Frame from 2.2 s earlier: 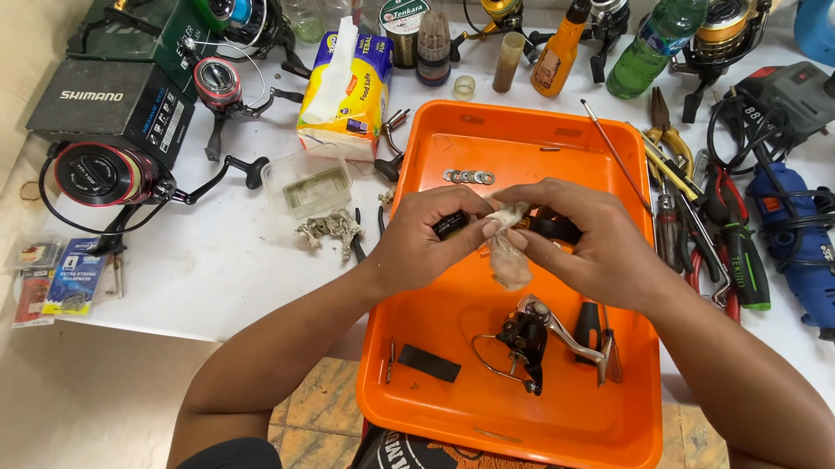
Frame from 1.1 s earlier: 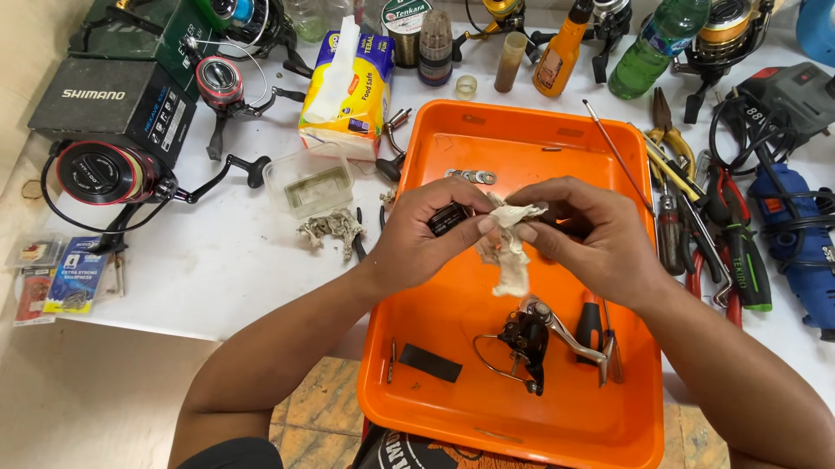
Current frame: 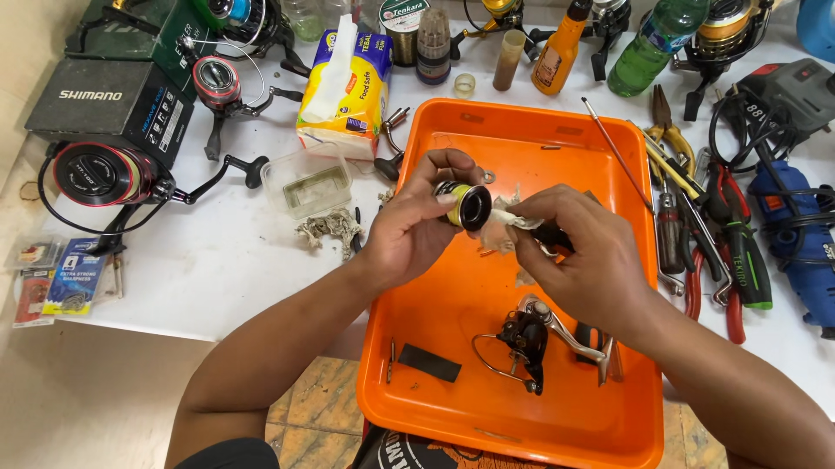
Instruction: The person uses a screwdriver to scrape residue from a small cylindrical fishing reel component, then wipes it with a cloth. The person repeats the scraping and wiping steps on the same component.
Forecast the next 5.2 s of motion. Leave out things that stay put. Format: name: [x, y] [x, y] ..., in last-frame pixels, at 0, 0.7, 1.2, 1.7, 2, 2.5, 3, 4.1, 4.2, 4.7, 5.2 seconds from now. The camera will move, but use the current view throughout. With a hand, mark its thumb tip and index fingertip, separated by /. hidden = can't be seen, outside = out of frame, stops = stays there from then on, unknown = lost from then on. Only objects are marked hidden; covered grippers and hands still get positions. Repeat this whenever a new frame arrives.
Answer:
black reel spool with yellow line: [463, 205] [487, 214] [492, 216] [495, 220] [497, 220] [486, 232] [492, 229] [485, 237] [482, 238] [468, 252] [438, 238]
stained white wiping cloth: [504, 227] [528, 207] [532, 208] [528, 215] [522, 219] [513, 226] [531, 220] [515, 225] [512, 226] [502, 240] [528, 217]
small black-handled screwdriver: [549, 236] hidden hidden hidden [563, 237] hidden hidden hidden hidden hidden [589, 231]
left hand: [449, 196]/[465, 164] [490, 232]/[488, 189] [498, 243]/[493, 203] [506, 241]/[512, 222] [503, 242]/[515, 230] [472, 215]/[503, 209] [495, 244]/[507, 212] [475, 203]/[510, 227] [473, 201]/[507, 232] [484, 197]/[492, 253] [454, 184]/[461, 257]
right hand: [516, 225]/[514, 211] [541, 213]/[525, 209] [539, 214]/[529, 216] [528, 221]/[529, 223] [531, 224]/[536, 220] [536, 242]/[521, 246] [544, 234]/[539, 245] [528, 246]/[523, 243] [531, 242]/[523, 246] [514, 253]/[511, 254] [539, 224]/[546, 216]

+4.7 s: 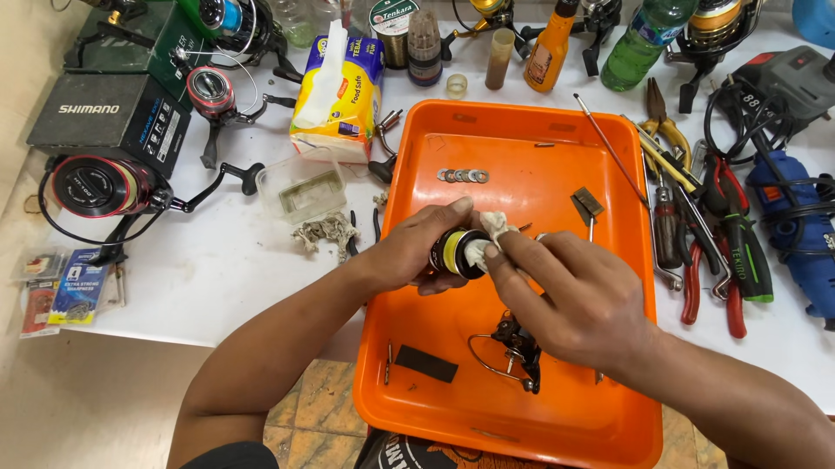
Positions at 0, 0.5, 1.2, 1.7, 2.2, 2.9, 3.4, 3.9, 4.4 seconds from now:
black reel spool with yellow line: [458, 253] [426, 239] [437, 241] [449, 229] [435, 223] [446, 234] [452, 236] [450, 232] [458, 242]
stained white wiping cloth: [488, 240] [515, 216] [516, 220] [502, 237] [478, 222] [497, 231] [519, 263] [500, 254] [507, 251]
small black-handled screwdriver: hidden [557, 230] [557, 218] [546, 223] [513, 273] [502, 276] [502, 276] [502, 276] hidden
left hand: [471, 198]/[482, 253] [442, 185]/[450, 258] [444, 195]/[460, 231] [490, 224]/[490, 223] [467, 197]/[475, 197] [482, 226]/[490, 217] [496, 243]/[496, 244] [451, 175]/[483, 208] [471, 197]/[479, 224]
right hand: [500, 253]/[497, 254] [527, 223]/[532, 215] [520, 210]/[526, 193] [511, 220]/[500, 188] [510, 280]/[506, 272] [530, 205]/[532, 203] [499, 219]/[494, 212] [492, 238]/[489, 236] [485, 250]/[471, 252]

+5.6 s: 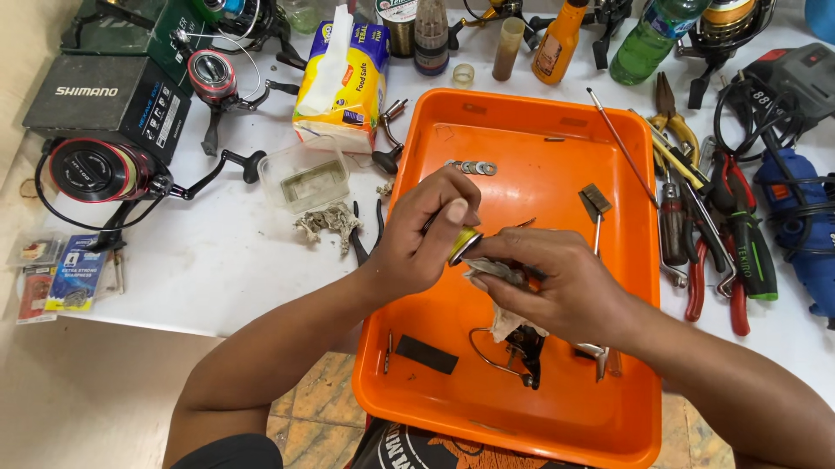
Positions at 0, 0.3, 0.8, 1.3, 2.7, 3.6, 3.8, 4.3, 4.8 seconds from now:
black reel spool with yellow line: [458, 242] [455, 252] [456, 245] [452, 246] [470, 213] [471, 213] [470, 215] [469, 209] [463, 217]
stained white wiping cloth: [504, 292] [509, 315] [505, 295] [505, 293] [510, 258] [512, 260] [527, 236] [508, 270] [502, 260]
left hand: [460, 200]/[477, 221] [449, 225]/[467, 232] [446, 213]/[464, 224] [442, 216]/[464, 223] [474, 194]/[493, 186] [476, 199]/[491, 186] [476, 198]/[490, 188] [484, 200]/[490, 185] [479, 191]/[478, 202]
right hand: [479, 276]/[468, 257] [484, 296]/[467, 268] [481, 282]/[463, 257] [478, 276]/[461, 259] [493, 242]/[483, 233] [491, 238]/[485, 233] [504, 228]/[485, 233] [495, 228]/[482, 226] [487, 239]/[478, 233]

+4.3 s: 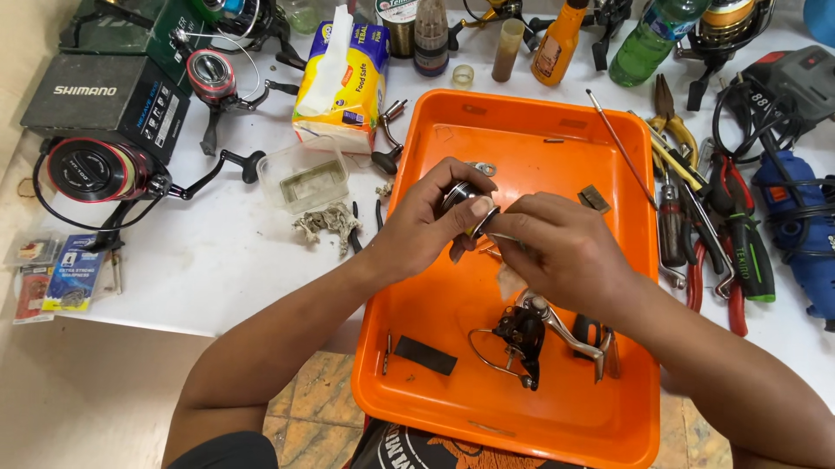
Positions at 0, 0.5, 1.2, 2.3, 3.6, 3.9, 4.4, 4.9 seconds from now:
black reel spool with yellow line: [470, 210] [463, 218] [464, 227] [462, 234] [459, 244] [462, 228] [458, 243] [454, 235]
stained white wiping cloth: [509, 271] [503, 261] [514, 239] [497, 267] [511, 286] [514, 275] [530, 265] [515, 266]
left hand: [485, 201]/[491, 186] [480, 192]/[478, 203] [465, 174]/[476, 214] [471, 183]/[478, 224] [470, 186]/[478, 241] [459, 186]/[460, 215] [461, 209]/[473, 221] [505, 251]/[484, 225]
right hand: [496, 229]/[483, 227] [488, 240]/[479, 234] [504, 236]/[482, 234] [488, 247]/[475, 246] [489, 250]/[474, 256] [497, 255]/[481, 243] [518, 243]/[509, 227] [514, 229]/[517, 215]

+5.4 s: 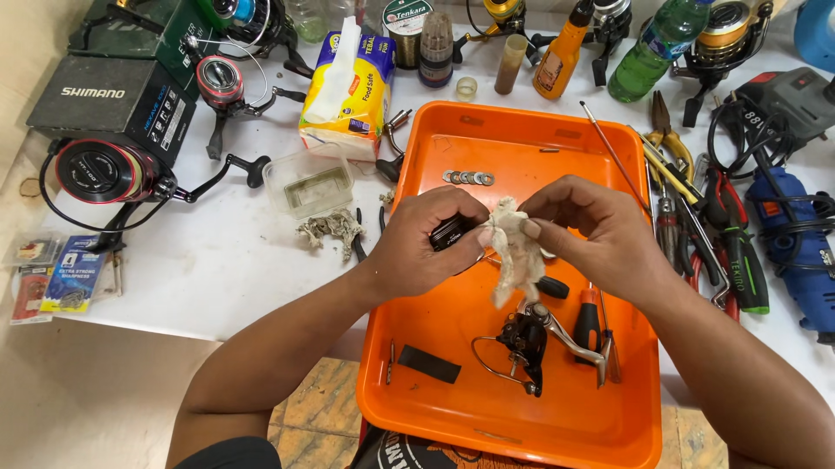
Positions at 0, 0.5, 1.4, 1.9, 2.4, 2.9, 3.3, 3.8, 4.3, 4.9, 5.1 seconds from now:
black reel spool with yellow line: [450, 233] [448, 228] [461, 240] [464, 237] [467, 235] [463, 241] [461, 256] [480, 230] [474, 244] [472, 252] [480, 250]
stained white wiping cloth: [515, 251] [515, 244] [530, 244] [488, 239] [482, 275] [480, 261] [494, 255] [499, 288] [503, 251] [509, 235] [507, 249]
left hand: [491, 234]/[484, 228] [486, 225]/[478, 192] [495, 223]/[499, 225] [458, 183]/[481, 199] [455, 182]/[473, 215] [444, 177]/[466, 209] [475, 186]/[477, 245] [498, 240]/[493, 206] [475, 190]/[487, 238] [475, 191]/[485, 249] [477, 197]/[494, 249]
right hand: [525, 233]/[521, 217] [531, 228]/[530, 220] [532, 216]/[528, 205] [486, 258]/[483, 256] [483, 253]/[477, 252] [485, 255]/[476, 256] [501, 250]/[487, 269] [503, 250]/[507, 256] [513, 237]/[501, 257] [513, 240]/[502, 258] [506, 249]/[504, 264]

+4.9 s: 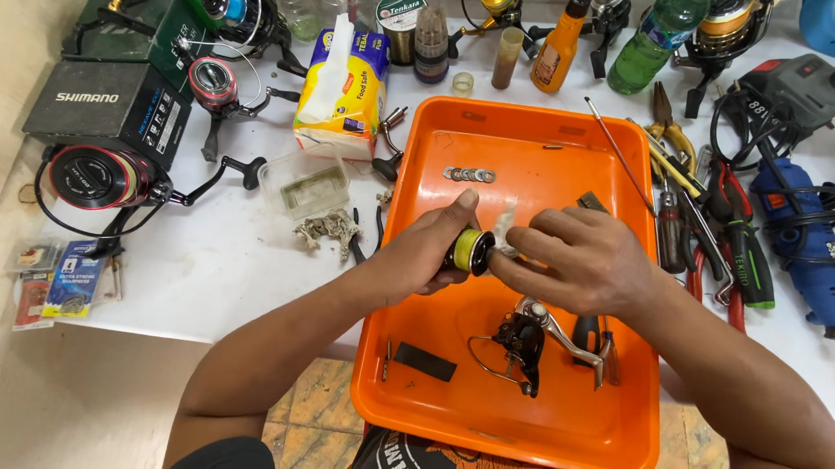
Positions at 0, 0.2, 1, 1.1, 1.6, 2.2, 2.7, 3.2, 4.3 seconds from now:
black reel spool with yellow line: [468, 251] [476, 250] [472, 253] [468, 251] [464, 235] [465, 243] [462, 246] [457, 244] [472, 243]
stained white wiping cloth: [505, 234] [503, 248] [498, 233] [500, 261] [481, 279] [503, 225] [496, 236] [497, 227] [532, 271]
left hand: [470, 189]/[482, 248] [472, 196]/[490, 248] [473, 191]/[488, 248] [472, 190]/[480, 253] [479, 225]/[473, 213] [468, 189]/[474, 237] [472, 195]/[469, 232] [475, 199]/[464, 245] [453, 224]/[483, 211]
right hand: [509, 240]/[498, 258] [502, 248]/[500, 264] [509, 240]/[502, 262] [508, 242]/[499, 264] [492, 260]/[488, 265] [510, 240]/[493, 258] [511, 245]/[494, 258] [495, 248]/[496, 258] [554, 245]/[544, 239]

